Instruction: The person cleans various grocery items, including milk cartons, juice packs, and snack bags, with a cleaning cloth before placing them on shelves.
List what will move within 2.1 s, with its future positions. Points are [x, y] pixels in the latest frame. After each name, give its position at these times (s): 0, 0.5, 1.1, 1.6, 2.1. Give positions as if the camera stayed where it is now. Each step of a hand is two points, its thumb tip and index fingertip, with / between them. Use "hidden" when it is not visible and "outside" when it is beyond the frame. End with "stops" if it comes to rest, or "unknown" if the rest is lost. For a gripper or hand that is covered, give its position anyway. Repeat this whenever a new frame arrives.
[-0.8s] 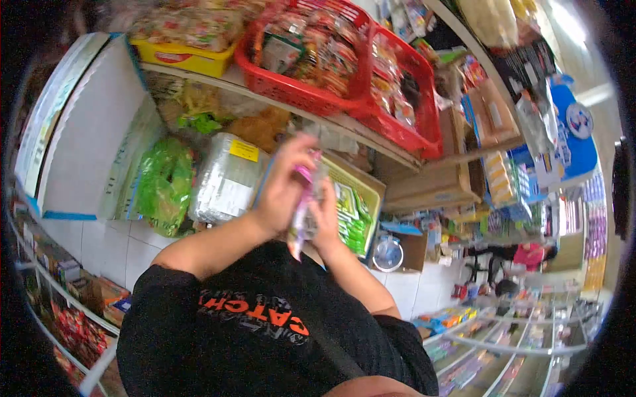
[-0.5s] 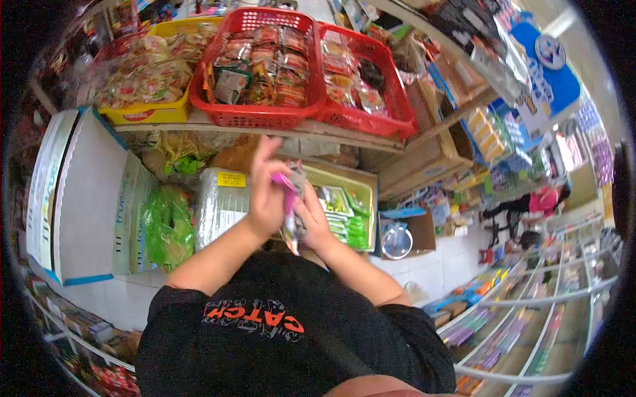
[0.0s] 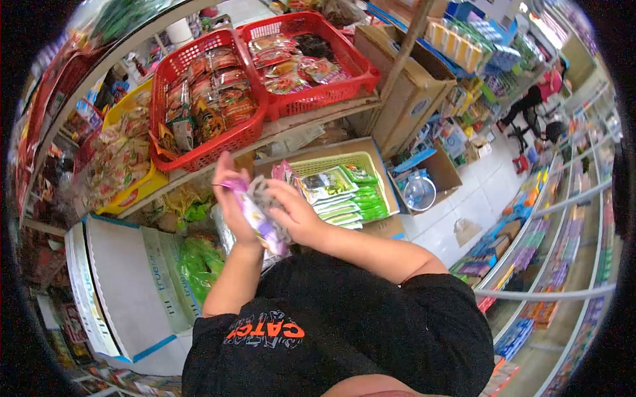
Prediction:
purple snack bag: [255, 216] [293, 231] [270, 230] [273, 228] [274, 213]
gray cleaning cloth: [266, 203] [399, 177] [549, 250] [570, 211] [528, 188]
left hand: [223, 186]/[240, 177] [251, 200]/[272, 201] [240, 199]/[261, 199] [247, 197]/[265, 196] [248, 188]/[262, 187]
right hand: [270, 211]/[263, 192] [406, 176]/[404, 136] [527, 302]/[524, 256] [531, 233]/[514, 186] [518, 182]/[501, 149]

